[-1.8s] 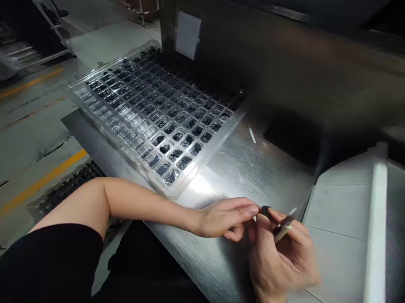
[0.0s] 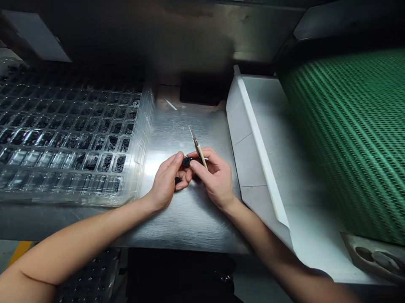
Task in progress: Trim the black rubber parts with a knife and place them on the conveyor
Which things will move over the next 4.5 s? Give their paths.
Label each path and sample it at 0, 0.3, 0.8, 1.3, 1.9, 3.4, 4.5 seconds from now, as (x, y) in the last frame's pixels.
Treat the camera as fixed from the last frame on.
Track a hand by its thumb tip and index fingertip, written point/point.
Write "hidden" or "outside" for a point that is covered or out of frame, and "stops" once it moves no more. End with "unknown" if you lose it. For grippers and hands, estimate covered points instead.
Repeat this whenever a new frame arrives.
utility knife: (199, 149) (200, 147) (207, 146) (210, 147) (205, 157) (202, 151) (209, 150)
small black rubber part: (187, 162) (191, 159) (187, 156) (187, 154) (186, 149) (191, 158) hidden
small black rubber part: (178, 179) (179, 180) (173, 177) (173, 175) hidden hidden (195, 160)
left hand: (186, 151)/(191, 164) (192, 154)/(195, 167) (189, 152)/(193, 153) (187, 153)/(190, 148) (190, 156)/(189, 145) (194, 163)/(197, 152) (196, 165)/(198, 155)
right hand: (191, 160)/(188, 157) (193, 157)/(191, 158) (207, 152)/(197, 157) (215, 145)/(197, 147) (205, 152)/(197, 154) (194, 158)/(191, 158) (201, 157)/(196, 171)

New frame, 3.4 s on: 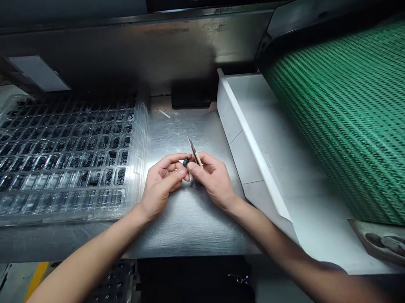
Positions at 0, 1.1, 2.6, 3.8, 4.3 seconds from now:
utility knife: (196, 155) (202, 153) (214, 149) (212, 153) (204, 157)
small black rubber part: (186, 162) hidden (206, 186) (205, 189) hidden
small black rubber part: hidden (190, 164) (189, 164) (188, 162) (179, 158)
left hand: (189, 167)/(191, 156) (191, 169)/(192, 159) (191, 169)/(193, 168) (191, 167)/(190, 157) (179, 160)/(181, 153)
right hand: (187, 162)/(187, 163) (194, 161)/(193, 174) (196, 158)/(193, 156) (193, 161)/(194, 170) (207, 152)/(191, 165)

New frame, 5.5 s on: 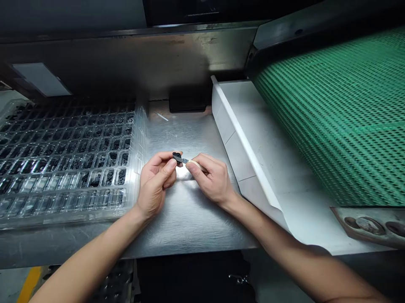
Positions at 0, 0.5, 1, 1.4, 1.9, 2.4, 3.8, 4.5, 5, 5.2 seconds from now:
utility knife: (189, 162) (189, 162) (189, 163) (188, 162) (190, 160) (200, 161) (197, 172) (187, 175) (219, 146) (220, 146)
small black rubber part: (177, 157) (177, 158) (176, 158) (176, 158) (178, 159) (178, 167) hidden hidden hidden hidden
left hand: (177, 159)/(180, 154) (176, 158)/(179, 154) (176, 159)/(179, 156) (176, 159)/(180, 156) (177, 159)/(179, 159) (185, 170)/(186, 165) outside/(42, 152) (165, 145)/(177, 152) (192, 163)/(194, 162) (206, 186)/(199, 182)
right hand: (186, 163)/(189, 172) (187, 162)/(192, 173) (186, 162)/(192, 173) (186, 162)/(194, 174) (189, 159)/(193, 171) (187, 164)/(194, 172) (182, 174)/(185, 175) (180, 176)/(177, 169) (205, 150)/(200, 151) (207, 150)/(201, 150)

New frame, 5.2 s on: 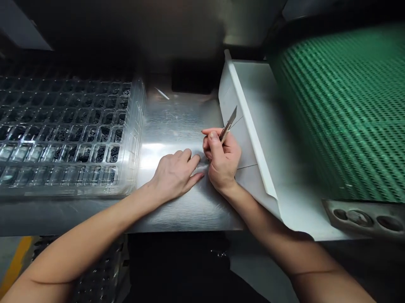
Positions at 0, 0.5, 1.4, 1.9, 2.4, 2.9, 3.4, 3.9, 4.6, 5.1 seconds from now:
utility knife: (226, 130) (226, 130) (222, 137) (220, 140) (219, 140) (219, 134) (216, 137) (196, 141) stops
small black rubber part: (194, 164) (196, 162) (197, 139) (196, 140) (196, 139) (196, 141) (195, 143) (186, 130) (184, 132) (182, 131)
left hand: (203, 171)/(196, 167) (197, 165)/(203, 153) (194, 145)/(199, 139) (196, 145)/(198, 136) (196, 145)/(196, 139) (197, 142)/(200, 143) (197, 145)/(196, 142) (187, 134)/(185, 129) (186, 135)/(182, 132) (184, 134)/(181, 132)
right hand: (212, 133)/(204, 133) (211, 132)/(203, 134) (199, 143)/(202, 130) (200, 143)/(201, 131) (199, 141)/(192, 134) (202, 138)/(194, 133) (197, 141)/(190, 137) (199, 141)/(188, 146) (194, 142)/(193, 149) (196, 142)/(193, 149)

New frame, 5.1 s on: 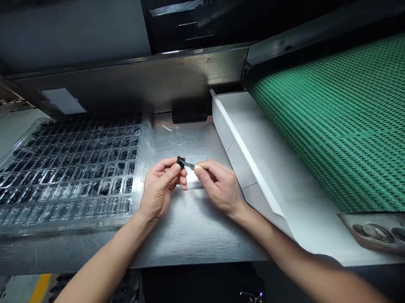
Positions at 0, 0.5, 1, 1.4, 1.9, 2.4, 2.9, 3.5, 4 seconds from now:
small black rubber part: (181, 162) (181, 161) (183, 163) (181, 167) (146, 184) (62, 199) (80, 195) hidden hidden
left hand: (183, 164)/(181, 161) (183, 164)/(181, 160) (183, 164)/(182, 162) (182, 168)/(186, 168) (141, 187)/(156, 182) (53, 202)/(66, 195) (76, 195)/(85, 190) (69, 192)/(77, 187) (84, 183)/(90, 182)

